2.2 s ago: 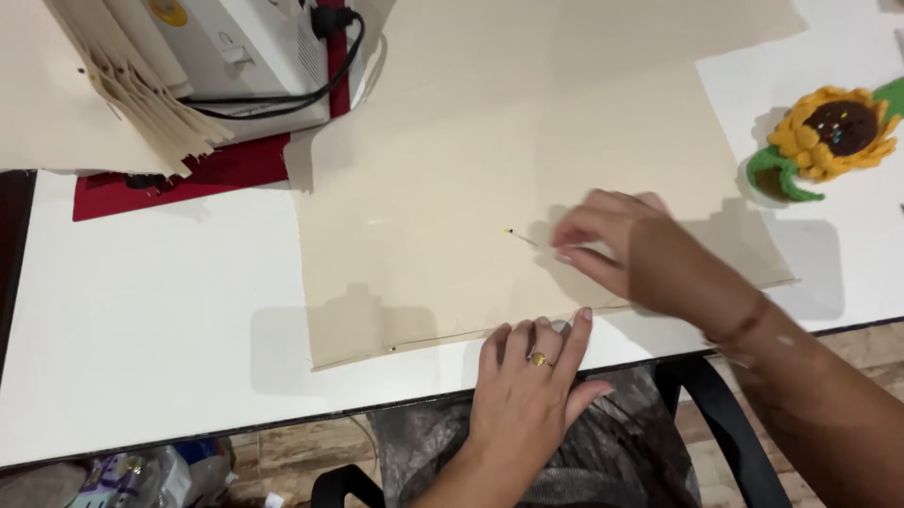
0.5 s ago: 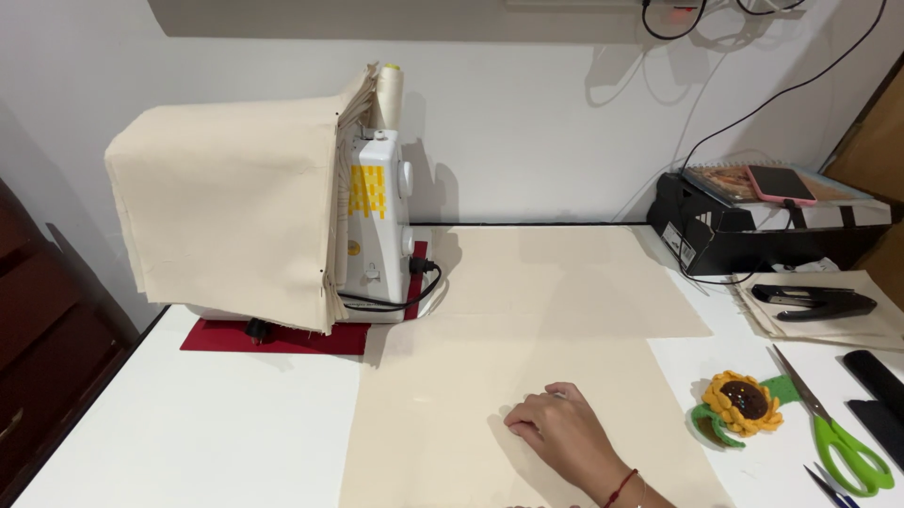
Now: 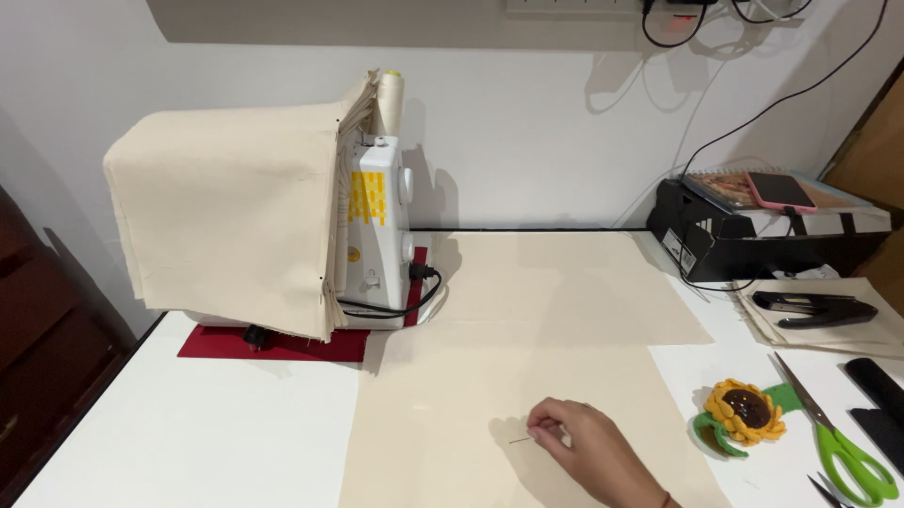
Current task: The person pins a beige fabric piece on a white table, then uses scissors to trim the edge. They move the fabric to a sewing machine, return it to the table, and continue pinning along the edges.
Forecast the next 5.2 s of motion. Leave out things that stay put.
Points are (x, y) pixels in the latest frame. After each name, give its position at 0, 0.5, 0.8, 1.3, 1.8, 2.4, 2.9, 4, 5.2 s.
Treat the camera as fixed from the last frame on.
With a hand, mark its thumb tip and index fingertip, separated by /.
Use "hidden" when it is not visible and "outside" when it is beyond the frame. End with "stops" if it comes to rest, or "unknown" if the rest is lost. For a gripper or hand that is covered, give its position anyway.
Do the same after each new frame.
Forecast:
beige fabric piece: (520, 430) (520, 430) (520, 430) (512, 415) (516, 416) (514, 420) (513, 420) (518, 416) (500, 424)
black-headed pin: (520, 440) (539, 464) (551, 479) (572, 506) outside outside outside (546, 506) outside
right hand: (535, 432)/(532, 433) (579, 450)/(576, 452) (590, 445)/(584, 451) outside/(577, 504) outside outside outside (565, 505)/outside outside

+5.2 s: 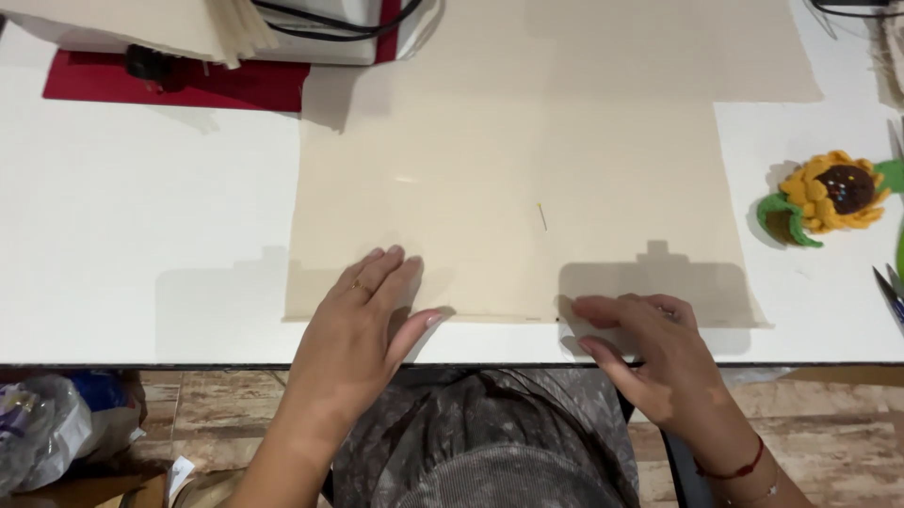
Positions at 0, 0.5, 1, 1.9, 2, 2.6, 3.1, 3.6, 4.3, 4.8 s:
beige fabric piece: (516, 202) (445, 200) (444, 198) (439, 193) (439, 194) (441, 196) (444, 194) (444, 190) (442, 192) (441, 197)
left hand: (438, 321)/(418, 261) (440, 333)/(424, 271) (547, 379)/(523, 318) (586, 395)/(550, 310) (586, 396)/(563, 313) (612, 396)/(600, 312) (636, 395)/(623, 311) (650, 393)/(631, 307) (671, 391)/(658, 304) (665, 377)/(663, 304)
right hand: (586, 345)/(578, 306) (536, 341)/(546, 313) (545, 316)/(557, 317) (586, 316)/(598, 317) (582, 319)/(606, 320) (613, 322)/(630, 319) (639, 320)/(656, 318) (657, 310)/(664, 312) (665, 310)/(680, 312) (561, 226)/(544, 226)

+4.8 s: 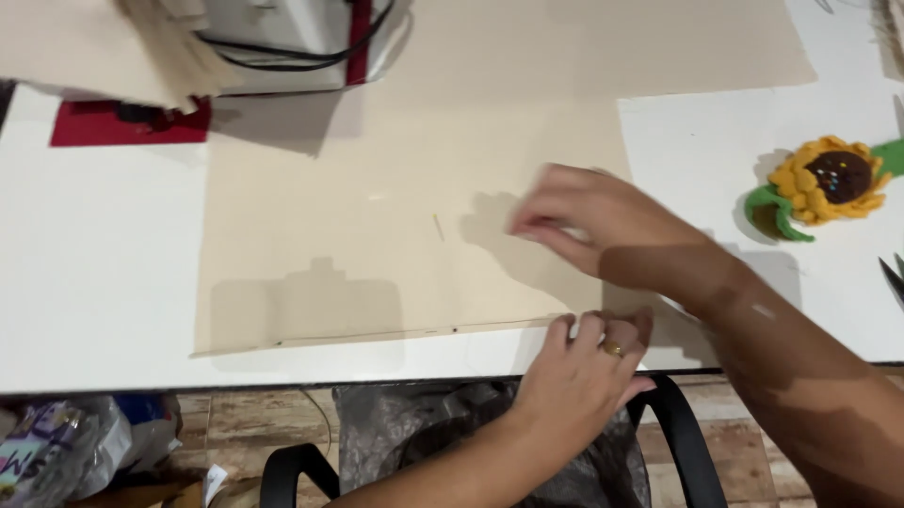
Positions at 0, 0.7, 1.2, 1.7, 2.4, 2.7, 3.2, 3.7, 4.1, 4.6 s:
yellow-headed pin: (438, 226) (535, 180) (646, 311) (636, 309) (620, 309) (619, 311) (617, 312) (605, 313) (615, 320) (615, 320)
left hand: (653, 383)/(645, 308) (648, 385)/(629, 310) (653, 382)/(633, 312) (636, 402)/(610, 348) (630, 403)/(602, 356) (627, 394)/(595, 353) (628, 392)/(592, 355) (628, 399)/(593, 363) (610, 400)/(586, 370) (567, 407)/(553, 386)
right hand: (527, 237)/(512, 236) (534, 193)/(528, 183) (669, 318)/(657, 309) (658, 317)/(641, 304) (653, 306)/(625, 304) (656, 302)/(629, 308) (643, 311)/(628, 311) (625, 324)/(613, 311) (661, 346)/(633, 326) (719, 348)/(716, 298)

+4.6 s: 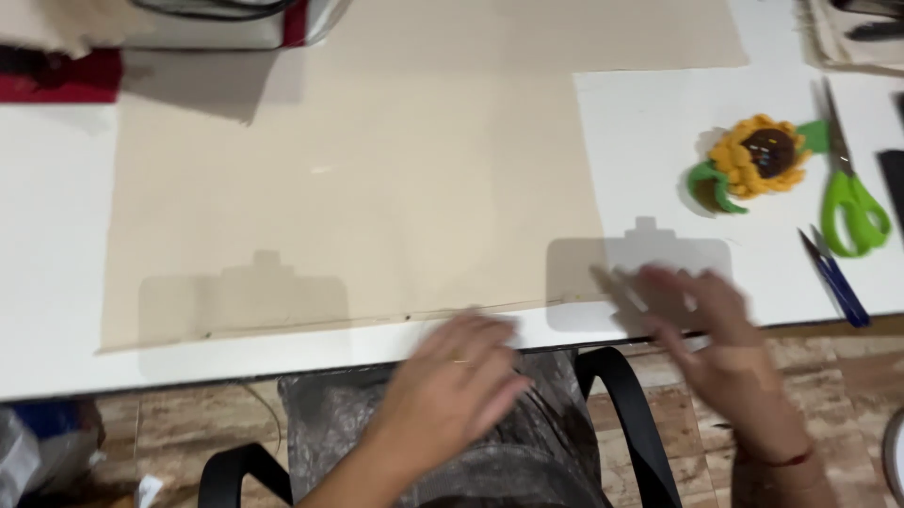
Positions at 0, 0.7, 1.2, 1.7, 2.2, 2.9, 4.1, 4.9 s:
blue thread snips: (835, 277) (626, 310) (482, 333) (455, 326) (476, 318) (377, 331) (175, 339) (207, 352)
left hand: (524, 381)/(510, 361) (441, 336)/(420, 302) (425, 303)/(423, 306) (433, 299)/(427, 304) (415, 301)/(411, 299) (11, 437)/outside (241, 338)/(243, 321) (243, 338)/(245, 320)
right hand: (665, 318)/(663, 270) (794, 271)/(785, 262) (504, 329)/(511, 294) (485, 318)/(487, 290) (497, 314)/(503, 284) (439, 313)/(431, 274) (336, 311)/(306, 295) (356, 312)/(326, 300)

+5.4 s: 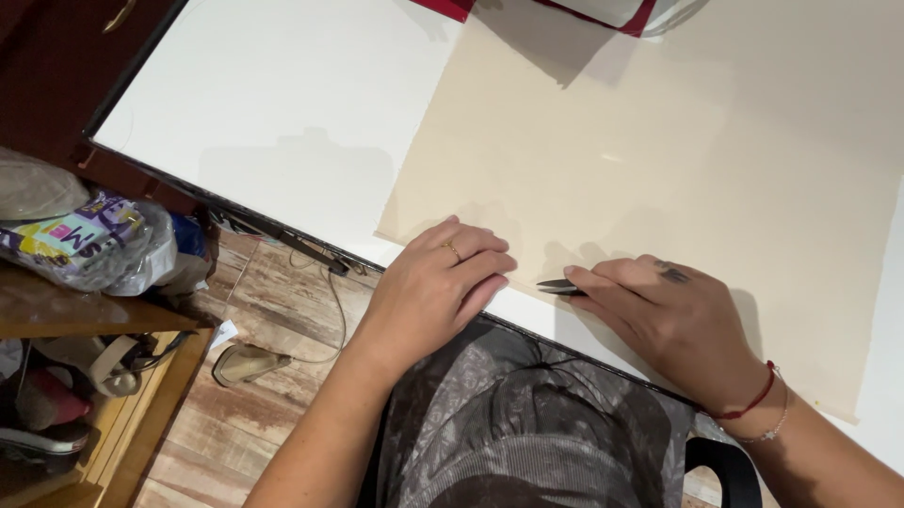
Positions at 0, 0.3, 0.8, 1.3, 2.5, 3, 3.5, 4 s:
beige fabric piece: (657, 205) (657, 205) (657, 205) (661, 232) outside outside outside outside
blue thread snips: (576, 288) (573, 291) (784, 266) outside hidden hidden hidden hidden
left hand: (505, 279)/(512, 267) (506, 281)/(513, 268) (445, 178)/(451, 150) (479, 180)/(445, 182) (418, 160)/(440, 135) outside outside outside
right hand: (578, 305)/(575, 273) (591, 298)/(574, 281) (778, 273)/(752, 247) (881, 339)/(903, 328) unknown

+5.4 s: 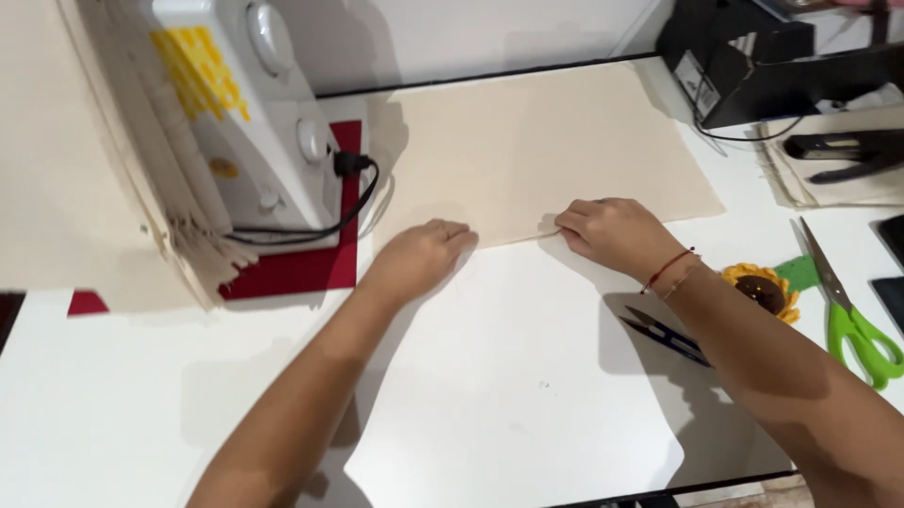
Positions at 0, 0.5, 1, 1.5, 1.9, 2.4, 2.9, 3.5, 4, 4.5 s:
beige fabric piece: (537, 152) (530, 147) (547, 115) (478, 370) (462, 362) stops
blue thread snips: (665, 336) (665, 336) (665, 336) (665, 336) (681, 322) (761, 356) stops
left hand: (455, 250)/(470, 237) (430, 222)/(438, 211) (410, 131)/(430, 114) outside/(353, 477) outside/(381, 475) (370, 506)/(398, 454) stops
right hand: (565, 232)/(570, 229) (577, 220)/(565, 204) (754, 102)/(726, 81) (701, 431)/(638, 391) (704, 366)/(686, 331) (805, 294)/(799, 282) (770, 286)/(777, 287) (779, 296)/(771, 274) (776, 289)/(777, 289) (779, 287)/(775, 288)

